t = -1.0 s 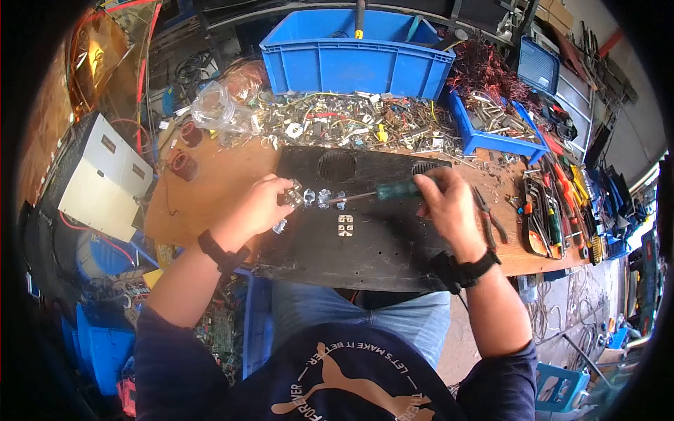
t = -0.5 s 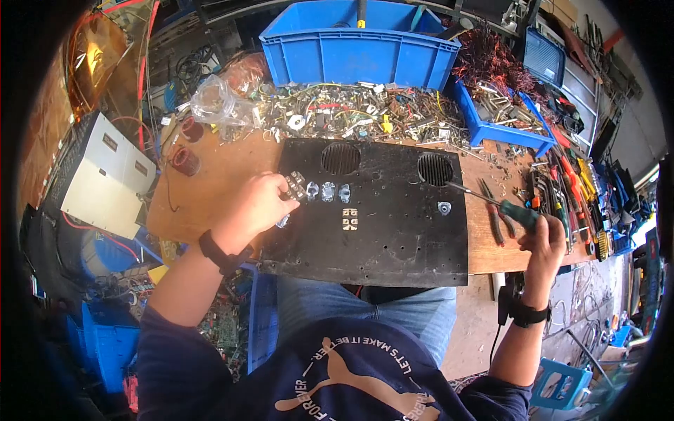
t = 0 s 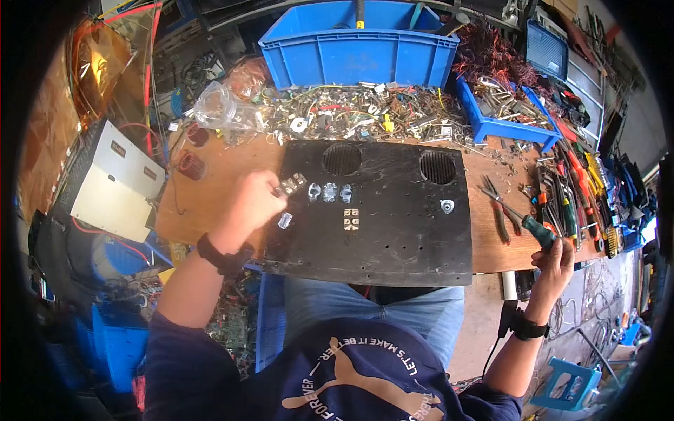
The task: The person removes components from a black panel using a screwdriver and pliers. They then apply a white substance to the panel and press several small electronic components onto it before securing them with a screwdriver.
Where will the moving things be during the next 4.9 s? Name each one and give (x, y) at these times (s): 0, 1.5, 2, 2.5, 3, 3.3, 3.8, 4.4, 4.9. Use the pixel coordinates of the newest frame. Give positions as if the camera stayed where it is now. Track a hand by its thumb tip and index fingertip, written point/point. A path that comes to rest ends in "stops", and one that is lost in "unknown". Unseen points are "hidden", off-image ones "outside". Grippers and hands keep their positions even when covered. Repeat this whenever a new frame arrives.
green-handled screwdriver: (526, 220) (519, 192) stops
silver metal terminal block: (292, 184) (295, 178) (254, 166) (243, 177) (212, 188) (213, 190) stops
white terminal block with metal contacts: (351, 219) (351, 219) (351, 219) (351, 219) (351, 219) (351, 219) (321, 206) (281, 189) (223, 195)
left hand: (282, 196)/(275, 191) (295, 184)/(291, 177) (237, 171)/(257, 153) (230, 177)/(242, 168) (213, 190)/(207, 187) (251, 186)/(246, 176) (357, 217)/(334, 213) (282, 194)/(274, 196) (232, 201)/(223, 198)
right hand: (559, 240)/(553, 239) (535, 262)/(541, 258) (529, 259)/(535, 255) (531, 264)/(535, 259) (532, 260)/(535, 256) (531, 263)/(535, 259) (521, 268)/(526, 264) (522, 268)/(524, 263) (487, 275)/(497, 264)

